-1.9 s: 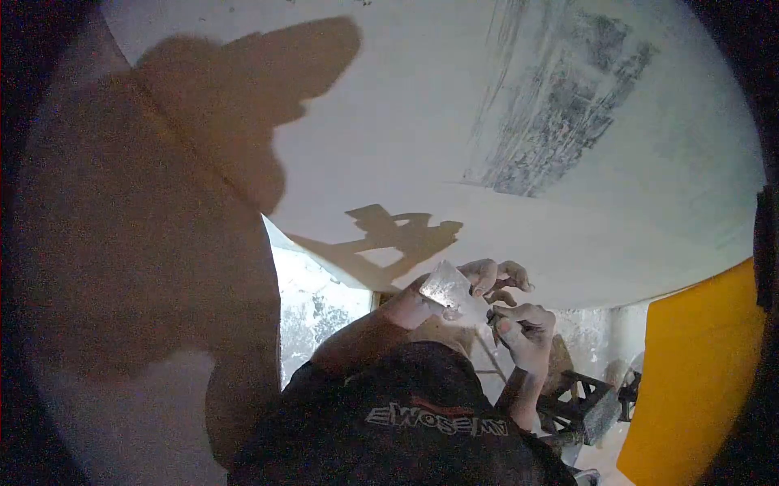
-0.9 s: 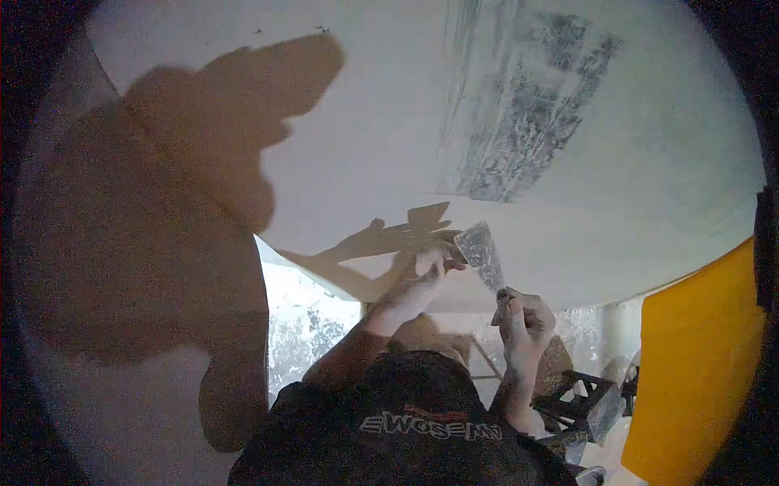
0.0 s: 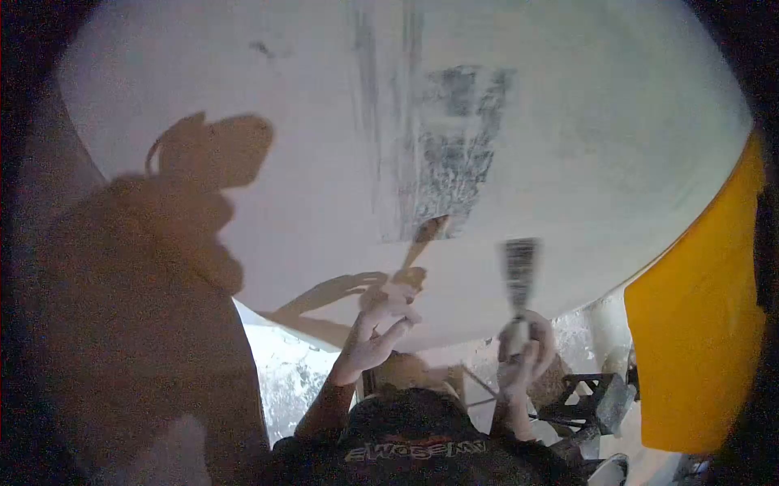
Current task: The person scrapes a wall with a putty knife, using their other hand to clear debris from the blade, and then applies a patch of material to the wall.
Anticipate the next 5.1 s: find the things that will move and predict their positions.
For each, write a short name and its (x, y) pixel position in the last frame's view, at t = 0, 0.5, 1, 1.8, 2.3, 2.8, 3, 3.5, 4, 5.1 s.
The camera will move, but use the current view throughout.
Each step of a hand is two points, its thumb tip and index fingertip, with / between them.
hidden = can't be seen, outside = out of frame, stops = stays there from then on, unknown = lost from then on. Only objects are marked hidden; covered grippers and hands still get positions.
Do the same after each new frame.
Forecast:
metal putty knife: (519, 296) (480, 303) (484, 307) (473, 300) (479, 294) stops
left hand: (403, 325)/(413, 316) (416, 323)/(417, 316) (430, 312)/(428, 302) (462, 281)/(456, 274) (484, 271)/(478, 290) (470, 279)/(466, 289) (475, 275)/(468, 294) (470, 271)/(465, 293) (471, 272)/(466, 291) (473, 265)/(470, 293)
right hand: (529, 336)/(524, 317) (464, 333)/(462, 325) (480, 337)/(471, 327) (480, 322)/(464, 321) (480, 321)/(466, 320) (475, 315)/(464, 323) (475, 318)/(464, 327) (477, 317)/(468, 330) (474, 320)/(468, 332) (485, 315)/(462, 318)

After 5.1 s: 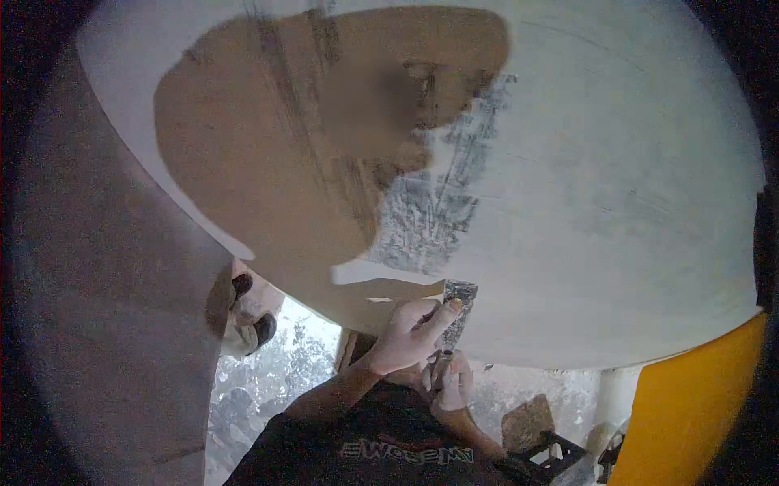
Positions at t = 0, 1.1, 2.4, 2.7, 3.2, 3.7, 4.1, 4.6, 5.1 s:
metal putty knife: (452, 335) (447, 334) (448, 328) (454, 323) (466, 313) (475, 304) (482, 300) (503, 307) (501, 282)
left hand: (457, 306)/(444, 333) (449, 306)/(437, 328) (450, 302)/(445, 311) (455, 296)/(448, 310) (471, 279)/(460, 304) (483, 265)/(463, 298) (489, 260)/(465, 293) (524, 254)/(481, 302) (522, 213)/(468, 271)
right hand: (455, 361)/(433, 353) (444, 357)/(434, 366) (436, 346)/(426, 338) (446, 342)/(434, 332) (458, 335)/(444, 336) (471, 329)/(448, 331) (477, 329)/(453, 336) (498, 337)/(455, 335) (501, 309)/(458, 317)

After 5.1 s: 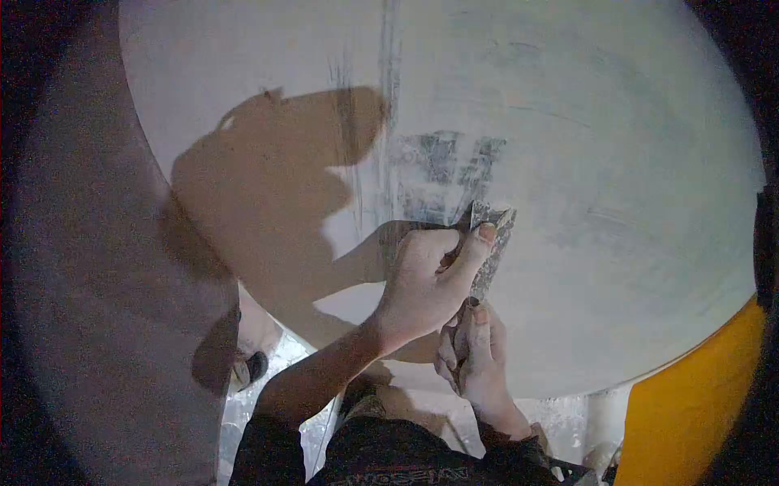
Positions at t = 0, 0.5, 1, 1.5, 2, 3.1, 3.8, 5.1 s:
metal putty knife: (481, 282) (490, 265) (498, 249) (509, 240) (469, 361) (473, 342) (459, 339) (468, 340)
left hand: (491, 230)/(456, 276) (501, 206)/(469, 263) (507, 184)/(477, 244) (522, 171)/(493, 236) (408, 310)/(400, 319) (461, 395)/(470, 372) (441, 380)/(441, 370) (432, 366)/(437, 353)
right hand: (483, 302)/(452, 315) (497, 290)/(462, 305) (503, 279)/(465, 287) (523, 268)/(486, 277) (454, 389)/(462, 383) (473, 378)/(495, 365) (451, 375)/(478, 363) (460, 373)/(486, 365)

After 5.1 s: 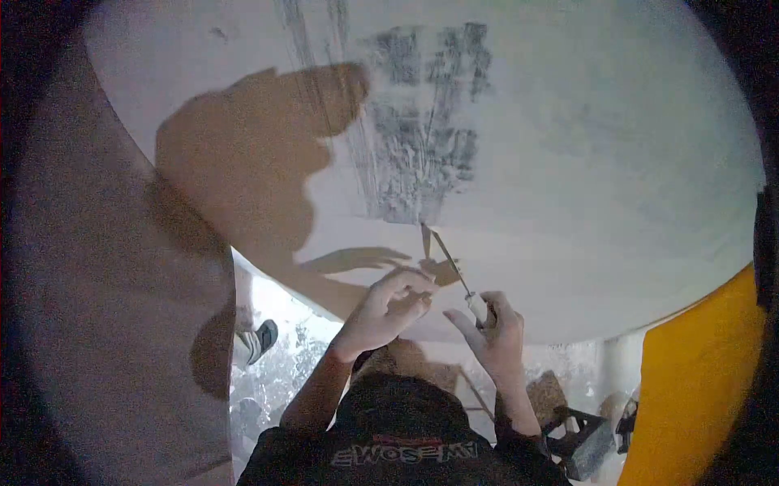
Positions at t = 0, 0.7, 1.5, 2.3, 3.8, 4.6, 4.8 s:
metal putty knife: (460, 277) (476, 293) (456, 295) (447, 292) stops
left hand: (425, 305)/(429, 293) (422, 291)/(423, 289) (426, 292)/(427, 286) (447, 265)/(441, 281) (450, 262)/(454, 271) stops
right hand: (455, 312)/(481, 303) (465, 330)/(462, 321) (453, 334)/(446, 320) (449, 314)/(440, 310) (447, 315)/(436, 316) stops

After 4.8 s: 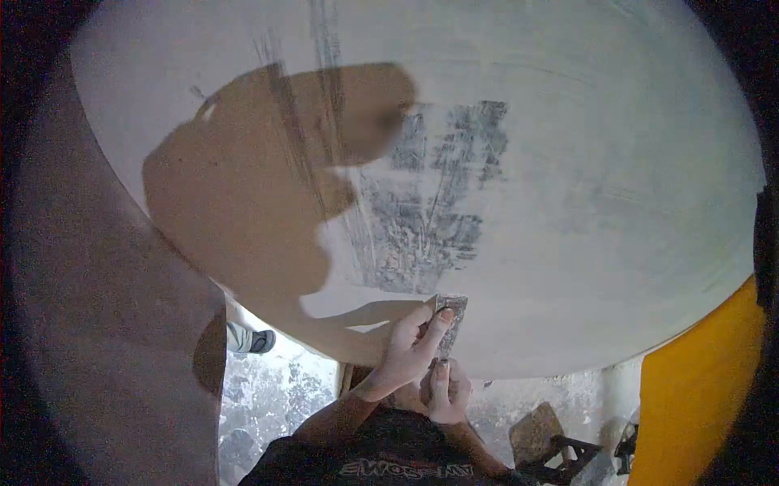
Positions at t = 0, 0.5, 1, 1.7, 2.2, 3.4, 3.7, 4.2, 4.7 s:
metal putty knife: (446, 344) (446, 346) (444, 349) (445, 347) (446, 347) (444, 346) (459, 324) (473, 311) (466, 306)
left hand: (448, 316)/(444, 327) (449, 318)/(441, 334) (447, 319)/(435, 336) (449, 313)/(438, 333) (448, 316)/(438, 331) (443, 315)/(426, 340) (457, 290)/(436, 321) (474, 273)/(451, 306) (470, 254)/(443, 296)
right hand: (444, 369)/(432, 373) (442, 368)/(431, 372) (442, 367)/(432, 368) (439, 367)/(431, 373) (441, 367)/(432, 371) (439, 370)/(430, 375) (450, 349)/(434, 353) (463, 342)/(447, 347) (462, 337)/(442, 340)

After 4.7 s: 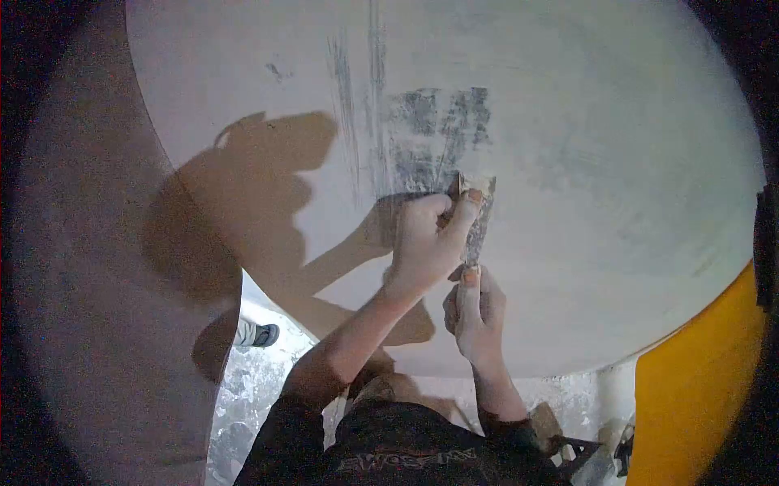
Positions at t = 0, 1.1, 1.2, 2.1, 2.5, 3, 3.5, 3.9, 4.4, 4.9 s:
metal putty knife: (473, 245) (484, 277) (500, 286) (503, 306) (501, 304) (485, 304) (472, 313) (467, 313) (471, 312) (482, 308)
left hand: (476, 199)/(455, 237) (456, 284)/(450, 278) (457, 301)/(445, 292) (468, 281)/(470, 267) (479, 285)/(479, 282) (489, 284)/(482, 296) (468, 291)/(460, 312) (460, 289)/(457, 308) (467, 282)/(460, 310) (477, 283)/(472, 307)
right hand: (472, 272)/(454, 283) (491, 311)/(483, 312) (500, 318)/(502, 310) (513, 332)/(507, 329) (506, 326)/(494, 328) (486, 328)/(472, 321) (480, 336)/(462, 338) (479, 335)/(458, 341) (485, 332)/(467, 342) (499, 329)/(480, 340)

